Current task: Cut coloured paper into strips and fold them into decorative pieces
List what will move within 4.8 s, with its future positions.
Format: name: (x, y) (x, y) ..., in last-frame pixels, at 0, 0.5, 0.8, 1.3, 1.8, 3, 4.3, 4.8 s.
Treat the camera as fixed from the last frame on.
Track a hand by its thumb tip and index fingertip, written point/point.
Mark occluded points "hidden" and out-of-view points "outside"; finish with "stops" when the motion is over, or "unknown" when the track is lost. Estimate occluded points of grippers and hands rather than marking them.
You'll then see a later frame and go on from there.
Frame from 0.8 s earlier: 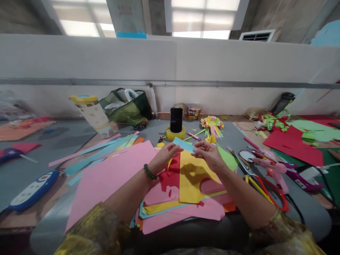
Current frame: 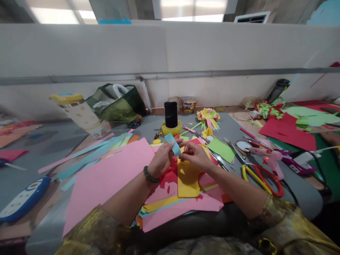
light blue paper strip: (173, 145) (171, 147) (173, 149) (174, 154) (176, 156) (181, 160) (183, 165) (181, 150)
short light blue paper piece: hidden hidden hidden hidden hidden hidden (185, 152) (185, 171)
slim silver metal scissors: (218, 160) (218, 160) (218, 160) (229, 164) (211, 164) (203, 159) (230, 170) (230, 170)
left hand: (178, 140)/(183, 141) (173, 138)/(176, 145) (174, 142)/(178, 147) (181, 142)/(181, 152) (182, 144)/(182, 157) (189, 151)/(185, 161) (193, 158)/(189, 160) (187, 145)/(188, 149)
right hand: (177, 156)/(186, 153) (213, 172)/(203, 172) (241, 171)/(233, 168) (238, 169)/(228, 171) (217, 170)/(209, 163) (206, 164)/(202, 156) (194, 156)/(190, 147) (185, 162)/(184, 149)

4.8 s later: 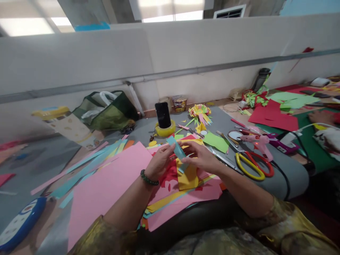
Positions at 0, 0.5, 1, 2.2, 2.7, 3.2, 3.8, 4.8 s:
light blue paper strip: (176, 148) (187, 165) (174, 150) (174, 150) (174, 151) (180, 158) (173, 150) (182, 148)
slim silver metal scissors: (220, 157) (220, 157) (220, 153) (204, 155) (204, 155) (202, 155) (223, 155) hidden
left hand: (181, 142)/(183, 146) (188, 172)/(187, 174) (180, 146)/(175, 151) (179, 145)/(177, 151) (180, 145)/(179, 150) (187, 154)/(184, 160) (178, 146)/(178, 148) (182, 148)/(181, 156)
right hand: (182, 158)/(179, 146) (189, 169)/(181, 158) (225, 157)/(226, 160) (209, 160)/(207, 160) (209, 160)/(207, 161) (203, 157)/(200, 158) (233, 162)/(232, 165) (182, 144)/(186, 143)

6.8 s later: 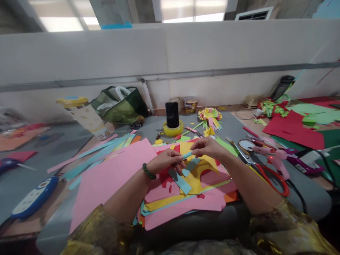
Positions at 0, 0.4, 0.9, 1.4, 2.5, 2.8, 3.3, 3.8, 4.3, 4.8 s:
light blue paper strip: (186, 155) (186, 157) (185, 158) (186, 159) (185, 160) (188, 158) (188, 153) (172, 145) (167, 138) (171, 141)
large yellow-handled scissors: (249, 161) (249, 161) (249, 161) (249, 161) (249, 161) (249, 161) (249, 161) (249, 161) (251, 173) (254, 174)
left hand: (190, 158)/(184, 165) (190, 158)/(184, 166) (190, 157)/(183, 168) (188, 161)/(183, 168) (193, 159)/(187, 165) (192, 158)/(185, 164) (190, 156)/(184, 160) (189, 146)/(184, 151) (180, 139)/(175, 142) (180, 142)/(175, 145)
right hand: (189, 154)/(192, 152) (187, 155)/(190, 155) (186, 158)/(189, 155) (187, 160)/(190, 155) (184, 161)/(186, 156) (189, 157)/(191, 152) (189, 151)/(193, 147) (182, 144)/(186, 144) (246, 166)/(239, 164) (264, 177)/(261, 162)

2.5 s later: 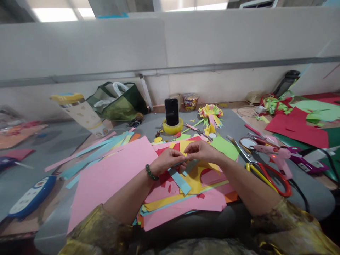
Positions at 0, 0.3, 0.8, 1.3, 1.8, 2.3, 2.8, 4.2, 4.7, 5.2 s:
light blue paper strip: (185, 159) (187, 157) (188, 152) (171, 144) (166, 137) (170, 139) (174, 142) stops
large yellow-handled scissors: (251, 165) (251, 165) (251, 165) (251, 165) (255, 174) (256, 174) (239, 190) (215, 186) stops
left hand: (193, 158)/(186, 164) (191, 157)/(185, 163) (190, 156)/(184, 159) (189, 145)/(183, 150) (179, 138)/(174, 140) (179, 141)/(174, 144) (185, 144)/(178, 148) (188, 150)/(183, 152) stops
right hand: (183, 160)/(186, 155) (188, 156)/(191, 151) (189, 150)/(193, 146) (181, 143)/(185, 143) (248, 166)/(241, 164) (265, 177)/(263, 161) (232, 206)/(223, 170) (211, 203)/(203, 172) (208, 203)/(204, 172) unknown

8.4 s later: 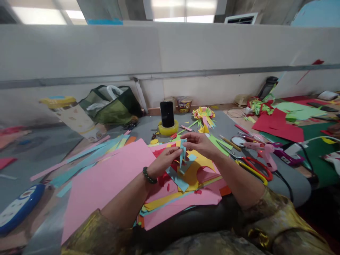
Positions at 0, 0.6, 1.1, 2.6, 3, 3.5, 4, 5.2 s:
light blue paper strip: (182, 152) (183, 148) (180, 153) (179, 153) (177, 153) (181, 159) (177, 147) (171, 142)
left hand: (187, 150)/(185, 158) (183, 148)/(182, 154) (185, 155)/(183, 160) (185, 152)/(182, 160) (182, 147)/(182, 157) (190, 157)/(184, 164) (179, 140)/(179, 152) (180, 143)/(175, 149)
right hand: (181, 146)/(180, 141) (184, 140)/(186, 136) (182, 139)/(184, 134) (180, 143)/(182, 139) (182, 148)/(180, 142) (182, 152)/(181, 146) (184, 147)/(178, 152) (178, 146)/(181, 141)

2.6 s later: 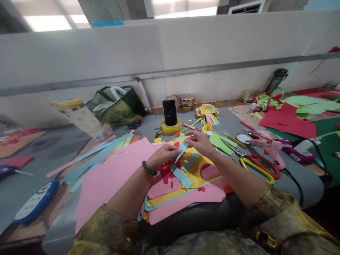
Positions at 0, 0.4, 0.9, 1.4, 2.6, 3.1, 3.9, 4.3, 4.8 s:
light blue paper strip: (182, 151) (180, 151) (184, 156) (180, 145) (173, 140) (174, 140) (181, 148) (181, 145) (181, 145)
left hand: (187, 150)/(184, 158) (185, 145)/(185, 155) (193, 155)/(187, 162) (182, 138)/(182, 150) (182, 141)/(177, 147) (181, 141)/(176, 148) (184, 148)/(179, 150) (184, 148)/(182, 151) (187, 146)/(184, 152)
right hand: (183, 141)/(185, 137) (184, 146)/(182, 140) (184, 150)/(184, 144) (186, 144)/(180, 150) (180, 144)/(183, 139) (178, 146)/(182, 145) (180, 150)/(183, 154) (180, 148)/(188, 152) (181, 149)/(187, 151)

